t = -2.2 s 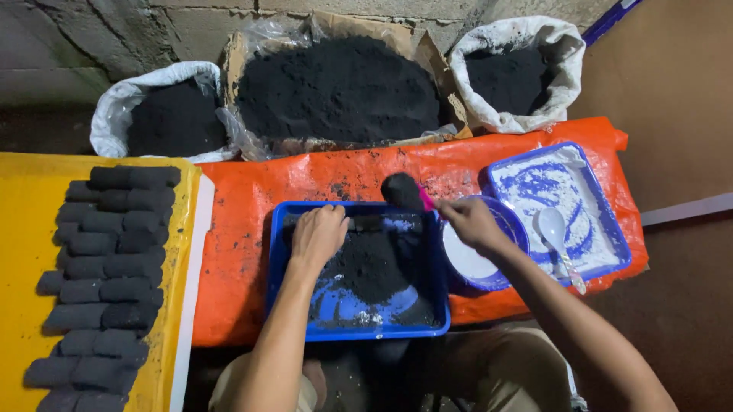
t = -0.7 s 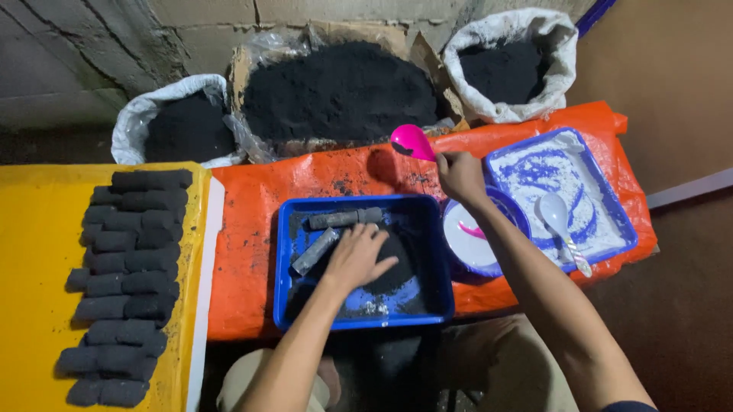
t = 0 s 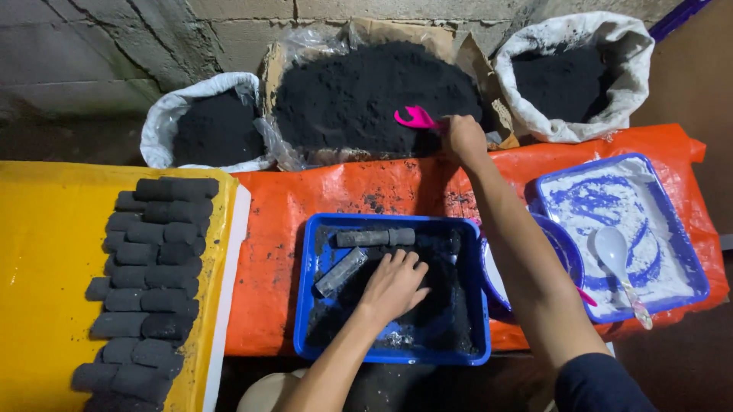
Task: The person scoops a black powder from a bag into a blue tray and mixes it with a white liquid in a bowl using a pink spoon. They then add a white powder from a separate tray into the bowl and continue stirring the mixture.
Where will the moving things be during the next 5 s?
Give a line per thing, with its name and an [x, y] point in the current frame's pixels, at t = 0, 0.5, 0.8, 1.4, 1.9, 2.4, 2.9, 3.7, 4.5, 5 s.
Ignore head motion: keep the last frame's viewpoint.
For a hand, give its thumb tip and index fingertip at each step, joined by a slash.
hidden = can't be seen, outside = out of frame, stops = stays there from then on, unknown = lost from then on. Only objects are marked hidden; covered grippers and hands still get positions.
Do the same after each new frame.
pink plastic stirring spoon: [586, 298] [586, 298] [586, 298] [562, 302] [557, 301] [574, 297] [583, 289] [587, 291] [621, 308] outside
round purple bowl: [529, 263] [529, 263] [529, 263] [529, 263] [529, 263] [529, 263] [529, 263] [531, 265] [530, 257] [460, 288]
left hand: [425, 291]/[422, 269] [426, 287]/[424, 271] [433, 300]/[430, 275] [406, 291]/[414, 278] [406, 285]/[411, 275] [396, 284]/[402, 278] [417, 266]/[408, 266] [496, 266]/[479, 266] [490, 250]/[483, 251] [415, 280]/[407, 281]
right hand: [450, 129]/[446, 129] [439, 159]/[439, 145] [479, 270]/[470, 255] [558, 277]/[550, 270] [561, 281]/[547, 280] [567, 284]/[566, 281] [575, 283]/[572, 280] [574, 279]/[566, 282] [599, 296]/[588, 275] [489, 342]/[485, 333]

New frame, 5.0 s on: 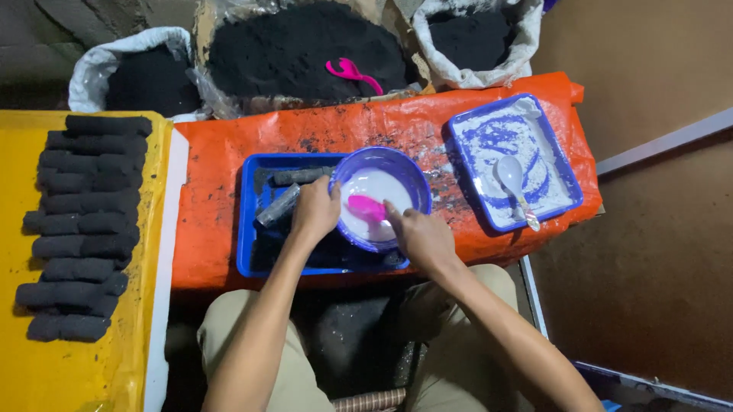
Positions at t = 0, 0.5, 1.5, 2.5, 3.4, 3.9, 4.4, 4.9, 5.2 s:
pink plastic stirring spoon: [372, 211] [376, 183] [348, 196] [357, 217] [370, 172] [393, 169] [442, 185] stops
round purple bowl: [380, 199] [354, 205] [356, 208] [349, 205] [343, 205] [342, 201] [339, 197] stops
white spoon with patterned handle: [515, 188] [515, 188] [515, 188] [515, 188] [515, 188] [515, 188] [515, 188] [512, 179] [531, 163]
left hand: [336, 186]/[331, 191] [311, 193]/[308, 202] [311, 195]/[308, 206] [305, 190]/[302, 203] [300, 191]/[298, 201] [300, 190]/[296, 200] [296, 186]/[295, 197] [297, 184]/[295, 196] [299, 180]/[295, 195]
right hand: [390, 217]/[392, 218] [396, 204]/[387, 182] [366, 215]/[360, 201] [383, 226]/[377, 223] [388, 174]/[392, 171] [409, 181]/[413, 176] [446, 202]/[453, 196] [524, 203]/[523, 202] [540, 179]/[535, 193]

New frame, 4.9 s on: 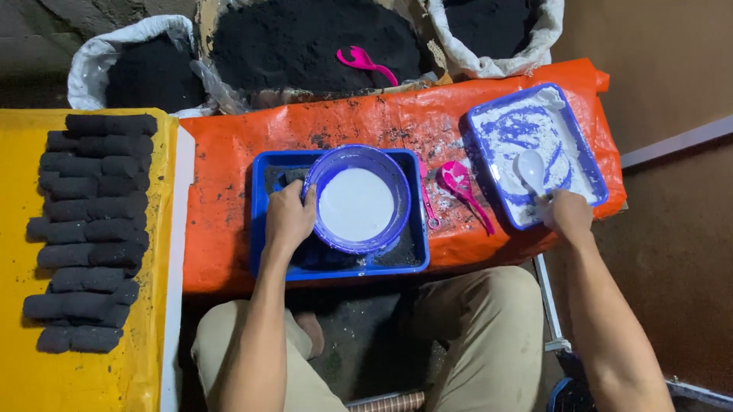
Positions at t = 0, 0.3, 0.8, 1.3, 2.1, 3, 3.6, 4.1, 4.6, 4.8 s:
round purple bowl: [356, 199] [356, 197] [354, 188] stops
white spoon with patterned handle: [534, 177] [555, 159] [558, 103] [550, 109] [546, 100] [552, 114] [584, 142] [530, 117] [539, 181] [550, 181]
left hand: [314, 189]/[310, 201] [315, 184]/[311, 200] [312, 178]/[306, 195] [311, 174]/[306, 191] [311, 175]/[306, 191] [316, 175]/[310, 191] stops
right hand: [548, 204]/[546, 202] [566, 179]/[560, 193] [588, 136]/[587, 125] [580, 146]/[574, 141] [576, 136]/[567, 131] [578, 142]/[572, 124] [609, 170]/[600, 153] [559, 131]/[547, 122] [576, 183]/[547, 174] [595, 187]/[570, 176]

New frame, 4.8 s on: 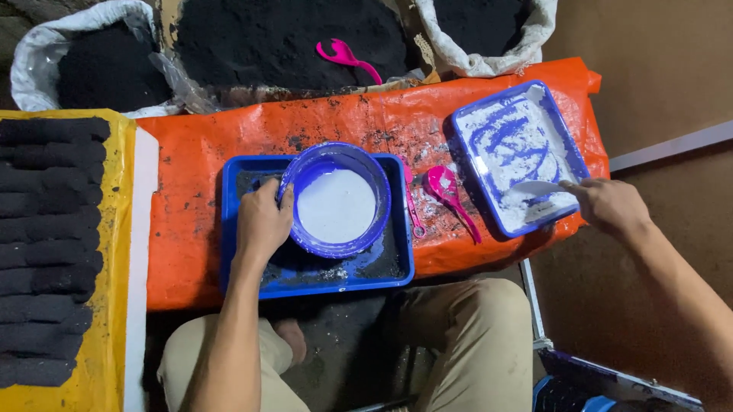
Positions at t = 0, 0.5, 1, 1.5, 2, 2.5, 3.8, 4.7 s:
round purple bowl: [334, 200] [333, 200] [333, 198] [331, 194] [332, 194] [336, 201] [340, 215] [338, 214]
white spoon with patterned handle: [541, 189] [530, 216] [500, 191] [476, 139] [473, 129] [478, 141] [442, 176] [520, 185]
right hand: [585, 195]/[560, 182] [563, 227]/[555, 223] [513, 218]/[521, 218] [489, 163]/[497, 160] [488, 147]/[487, 146] [491, 161]/[493, 158] [458, 214]/[453, 197] [478, 215]/[479, 219]

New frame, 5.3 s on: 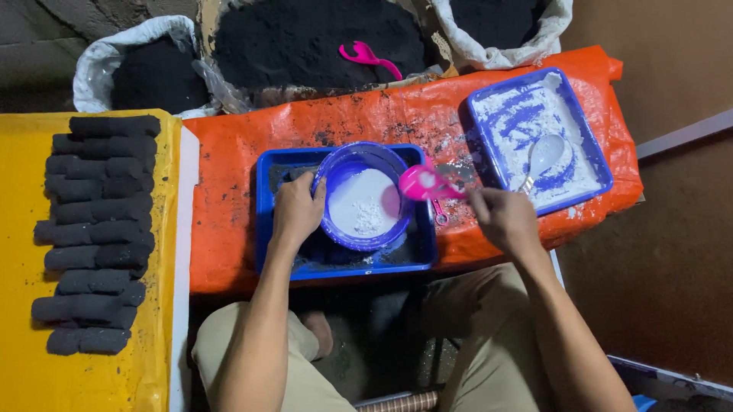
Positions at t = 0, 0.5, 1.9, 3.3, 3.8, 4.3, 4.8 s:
pink plastic stirring spoon: [431, 187] [392, 202] [372, 239] [371, 201] [397, 223] [359, 209] [393, 214]
round purple bowl: [363, 197] [362, 196] [369, 216] stops
left hand: [324, 182]/[320, 193] [320, 183]/[318, 193] [330, 197]/[325, 208] [332, 198]/[329, 206] [334, 199]/[330, 207] [333, 199]/[329, 208] [336, 200]/[329, 188]
right hand: [465, 192]/[471, 212] [422, 222]/[428, 217] [401, 265]/[395, 246] [391, 234]/[389, 219] [422, 253]/[417, 231] [379, 236]/[376, 226] [426, 243]/[411, 216]

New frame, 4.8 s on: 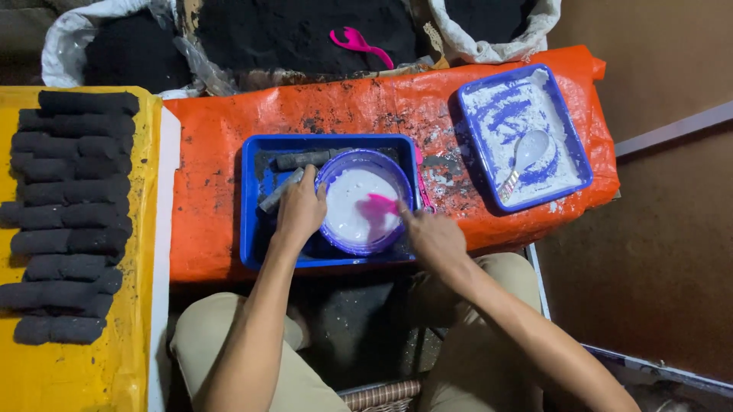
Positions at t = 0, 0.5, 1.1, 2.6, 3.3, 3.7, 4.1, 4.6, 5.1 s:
pink plastic stirring spoon: [384, 204] [345, 207] [383, 194] [360, 228] [352, 191] [374, 221] [377, 186] [381, 217] [367, 188]
right hand: [416, 233]/[401, 206] [376, 231]/[363, 211] [408, 228]/[398, 197] [395, 253]/[376, 228] [380, 218]/[368, 192] [404, 250]/[393, 223] [401, 219]/[392, 190] [413, 243]/[399, 218] [392, 211]/[384, 205]

